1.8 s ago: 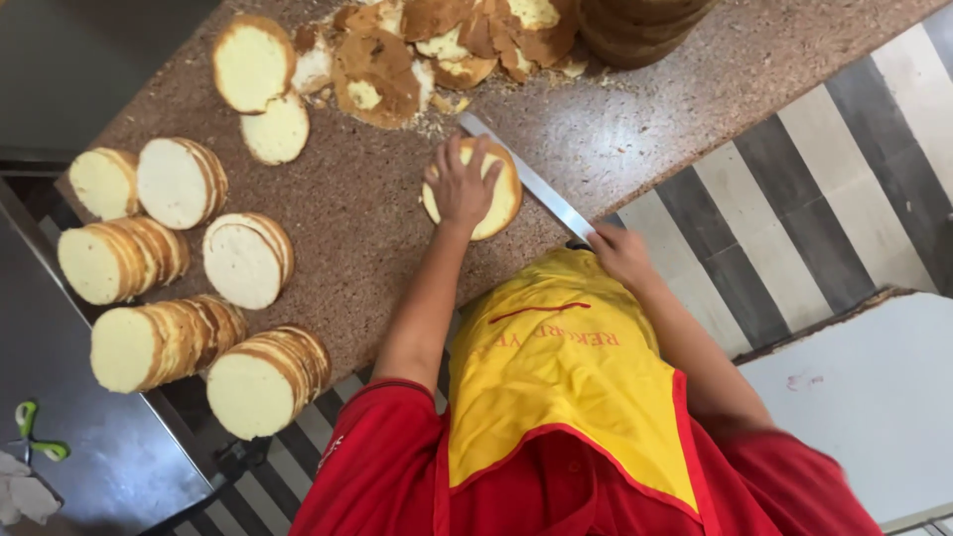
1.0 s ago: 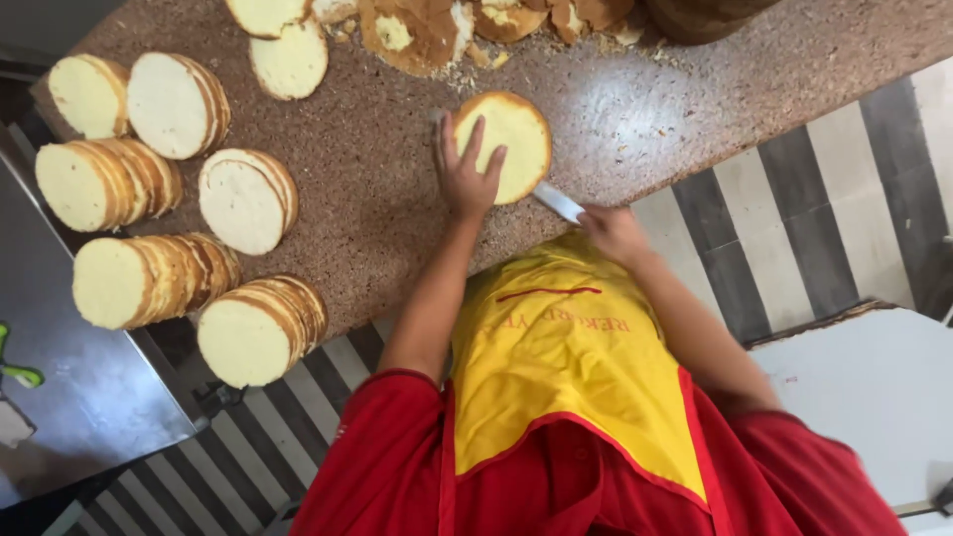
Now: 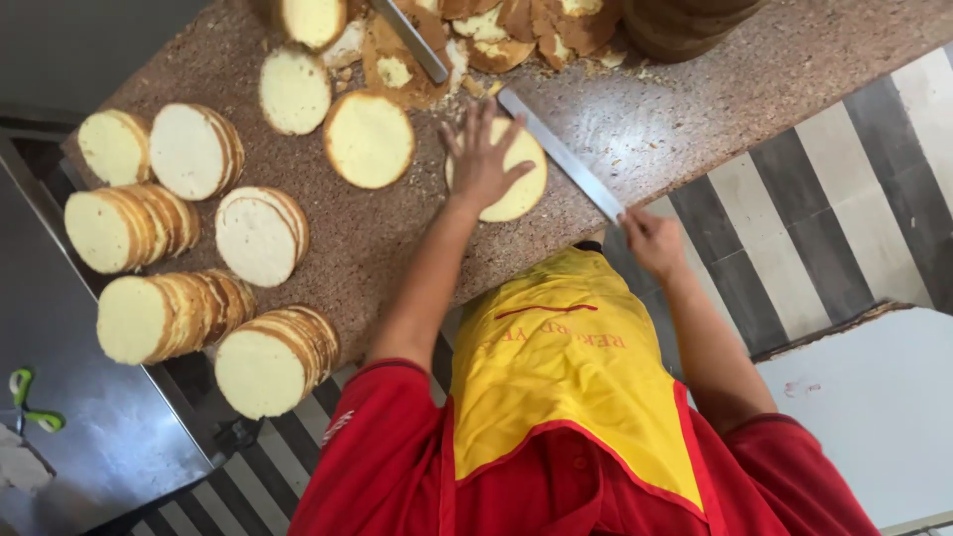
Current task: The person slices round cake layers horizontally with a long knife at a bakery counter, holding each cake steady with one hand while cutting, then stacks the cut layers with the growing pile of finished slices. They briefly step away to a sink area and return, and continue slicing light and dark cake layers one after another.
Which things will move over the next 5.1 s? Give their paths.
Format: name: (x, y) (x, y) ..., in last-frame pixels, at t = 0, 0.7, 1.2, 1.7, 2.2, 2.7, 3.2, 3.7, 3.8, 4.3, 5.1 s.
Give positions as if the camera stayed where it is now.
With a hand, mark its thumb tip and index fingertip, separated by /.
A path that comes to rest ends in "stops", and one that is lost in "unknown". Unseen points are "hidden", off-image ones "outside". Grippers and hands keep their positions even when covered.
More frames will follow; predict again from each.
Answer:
long knife with wooden handle: (584, 179) (507, 153) (527, 195) (532, 217) (609, 182) (613, 172) (620, 188) (543, 223) (517, 247) (530, 151) (585, 159)
round light sponge cake: (497, 170) (495, 151) (501, 140) (501, 132) (501, 132) (500, 132) (509, 165) (303, 306) (265, 344) (281, 356) (193, 361)
thin light cake slice: (369, 140) (369, 140) (369, 140) (336, 104) (435, 99) hidden hidden hidden hidden hidden hidden
left hand: (530, 161)/(513, 113) (472, 126)/(431, 129) (507, 139)/(483, 111) (386, 91)/(320, 91) (462, 140)/(471, 122) (532, 180)/(514, 162) (503, 160)/(475, 134) (300, 333)/(302, 307) (257, 371)/(260, 345) (256, 374)/(256, 357) outside
right hand: (628, 217)/(629, 216) (539, 179)/(541, 179) (557, 210)/(559, 209) (578, 246)/(580, 244) (643, 227)/(640, 229) (644, 229)/(640, 224) (654, 217)/(641, 226) (585, 237)/(579, 229) (552, 247)/(541, 241) (582, 173)/(564, 164) (607, 169)/(607, 156)

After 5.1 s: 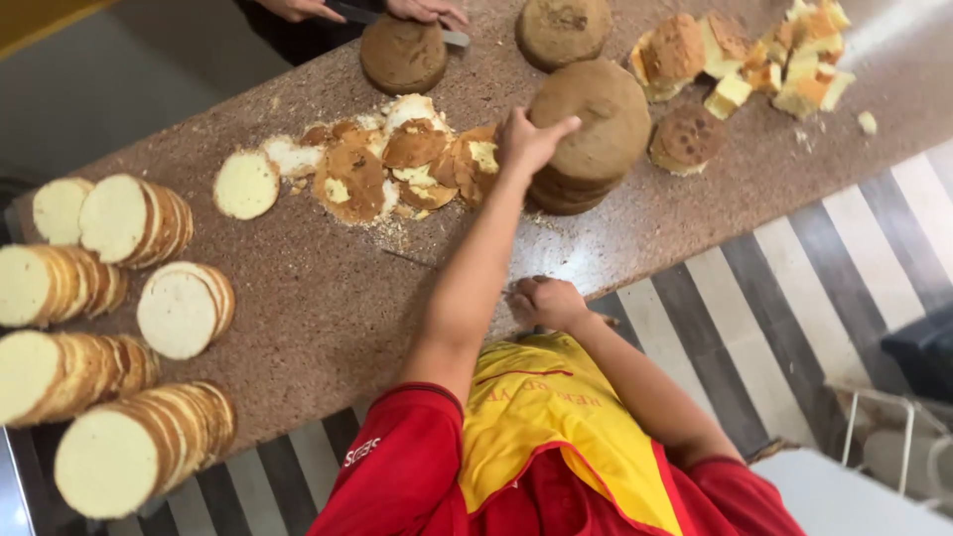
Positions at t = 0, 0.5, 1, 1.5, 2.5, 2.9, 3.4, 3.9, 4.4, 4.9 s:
long knife with wooden handle: (499, 289) (500, 265) (507, 318) (434, 310) (505, 316) (490, 311) (482, 288) (438, 273) (505, 280) (467, 282)
round chocolate sponge cake: (590, 119) (408, 290) (411, 284) (407, 280) (410, 285) (404, 280) (405, 251) (406, 230) (423, 265) (408, 273)
left hand: (584, 120)/(536, 112) (380, 295)/(363, 277) (443, 287)/(404, 238) (441, 282)/(400, 240) (442, 280)/(436, 248) (422, 252)/(403, 236) (412, 251)/(395, 226) (413, 218)/(394, 196) (349, 217)/(321, 191) (438, 245)/(415, 225)
right hand: (517, 299)/(517, 288) (538, 293)/(538, 284) (536, 344)/(537, 334) (454, 323)/(457, 319) (536, 351)/(534, 346) (514, 331)/(512, 323) (509, 306)/(509, 303) (466, 285)/(473, 290) (552, 315)/(554, 316) (499, 303)/(501, 298)

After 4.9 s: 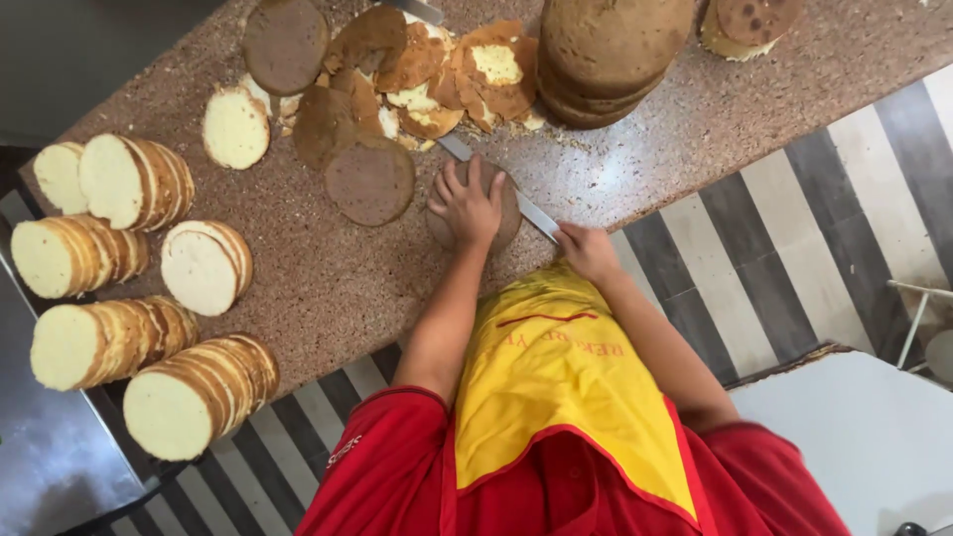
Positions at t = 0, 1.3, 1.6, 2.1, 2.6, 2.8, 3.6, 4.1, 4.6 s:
long knife with wooden handle: (533, 213) (530, 266) (537, 246) (625, 208) (585, 239) (586, 240) (609, 218) (588, 235) (510, 258)
round chocolate sponge cake: (474, 208) (481, 205) (472, 204) (472, 204) (480, 194) (487, 200) (304, 276) (301, 309) (264, 289)
thin chocolate cake slice: (369, 180) (369, 180) (378, 168) (464, 170) hidden hidden hidden hidden hidden
left hand: (501, 175)/(475, 154) (502, 185)/(473, 159) (365, 158)/(319, 150) (487, 221)/(489, 204) (496, 225)/(479, 215) (477, 185)/(437, 185) (316, 289)/(317, 272) (319, 323)/(318, 308) (300, 347)/(295, 353)
right hand: (569, 235)/(570, 228) (573, 278)/(575, 274) (586, 268)/(586, 260) (655, 257)/(649, 261) (620, 280)/(613, 280) (621, 280)/(609, 283) (642, 259)/(633, 263) (617, 273)/(609, 278) (549, 260)/(533, 248)

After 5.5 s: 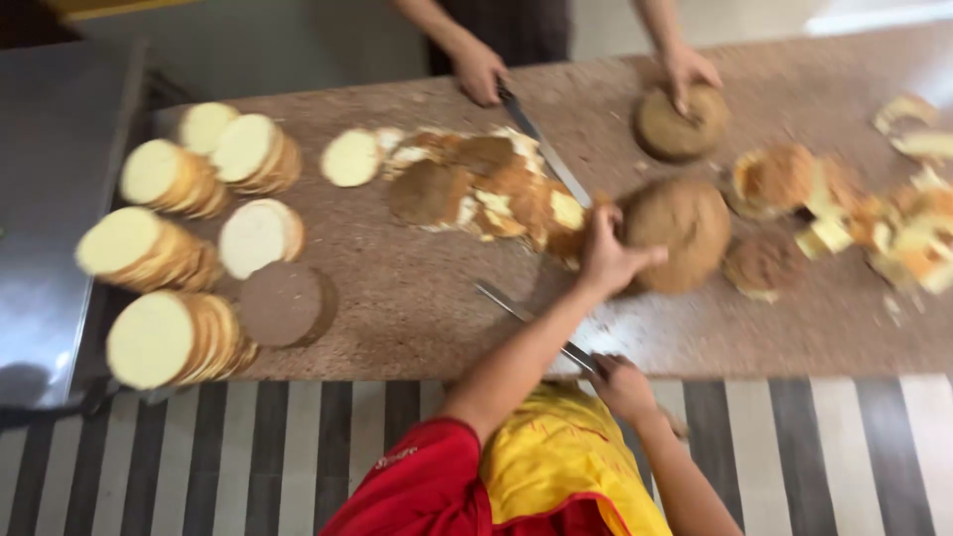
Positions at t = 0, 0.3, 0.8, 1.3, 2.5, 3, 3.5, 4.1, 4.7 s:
long knife with wooden handle: (573, 351) (597, 321) (582, 360) (542, 361) (559, 350) (527, 314) (524, 347) (562, 383) (550, 337)
round chocolate sponge cake: (675, 234) (500, 294) (497, 300) (498, 300) (501, 307) (515, 293) (516, 296) (529, 311) (516, 303)
thin chocolate cake slice: hidden hidden hidden hidden hidden hidden hidden (460, 256) (427, 237)
left hand: (658, 251)/(614, 210) (483, 292)/(466, 265) (530, 317)/(510, 267) (532, 318)/(509, 268) (537, 302)/(531, 273) (511, 271)/(483, 249) (521, 291)/(512, 263) (450, 250)/(428, 216) (539, 276)/(517, 256)
right hand: (588, 372)/(588, 358) (622, 360)/(627, 348) (605, 403)/(605, 399) (557, 392)/(558, 396) (575, 392)/(573, 393) (544, 334)/(546, 330) (541, 367)/(541, 364) (581, 400)/(583, 395) (561, 362)/(563, 371)

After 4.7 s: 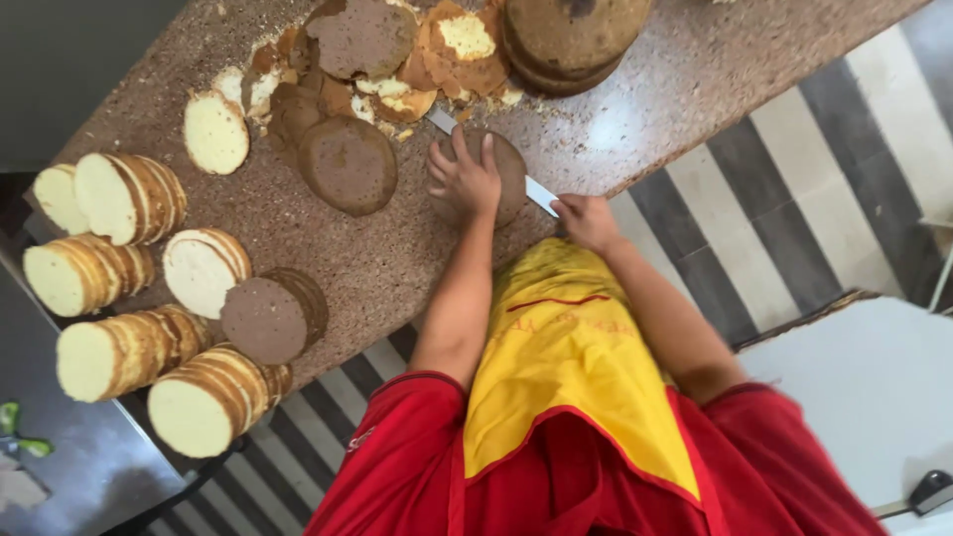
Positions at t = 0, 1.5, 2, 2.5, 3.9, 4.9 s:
long knife with wooden handle: (533, 191) (549, 216) (640, 179) (619, 193) (632, 181) (541, 213)
round chocolate sponge cake: (479, 179) (494, 154) (494, 154) (505, 153) (531, 130) (298, 291)
thin chocolate cake slice: (348, 165) (351, 146) (424, 129) hidden hidden hidden
left hand: (487, 136)/(454, 127) (357, 130)/(296, 114) (439, 163)/(429, 148) (497, 210)/(505, 197) (492, 148)/(467, 133) (273, 332)/(259, 339)
right hand: (555, 209)/(563, 215) (588, 241)/(590, 242) (664, 223)/(660, 229) (631, 244)/(638, 244) (634, 219)/(623, 229) (563, 218)/(540, 207)

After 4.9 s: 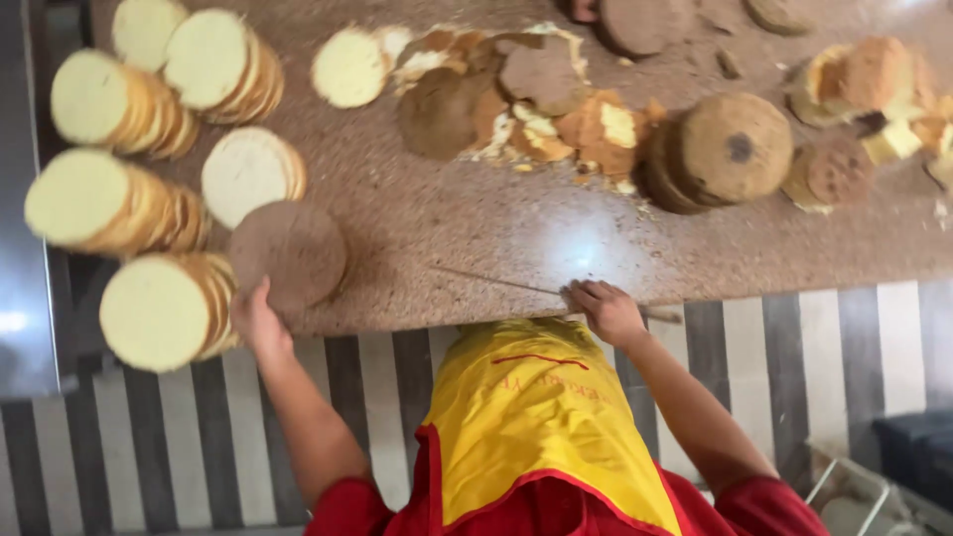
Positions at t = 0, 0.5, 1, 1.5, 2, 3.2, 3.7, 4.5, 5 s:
long knife with wooden handle: (554, 293) (560, 245) (601, 292) (607, 296) (606, 263) (627, 205) (627, 205) (615, 223) (601, 231)
round chocolate sponge cake: (287, 255) (251, 246) stops
round chocolate cake with dark spot: (737, 146) (737, 146) (737, 146) (700, 170) (519, 249) (543, 195) (543, 195) (522, 215) (525, 218)
broken chocolate cake layer: (783, 12) (783, 12) (783, 12) (783, 12) (783, 12) outside outside outside outside
left hand: (264, 281)/(242, 281) (485, 220)/(482, 209) (645, 192)/(606, 164) (674, 185)/(635, 148) (488, 255)/(473, 229) unknown
right hand: (584, 306)/(570, 287) (592, 271)/(588, 255) (632, 319)/(632, 299) (624, 328)/(639, 313) (632, 286)/(637, 269) outside outside (692, 214)/(703, 190) (652, 248)/(653, 238)

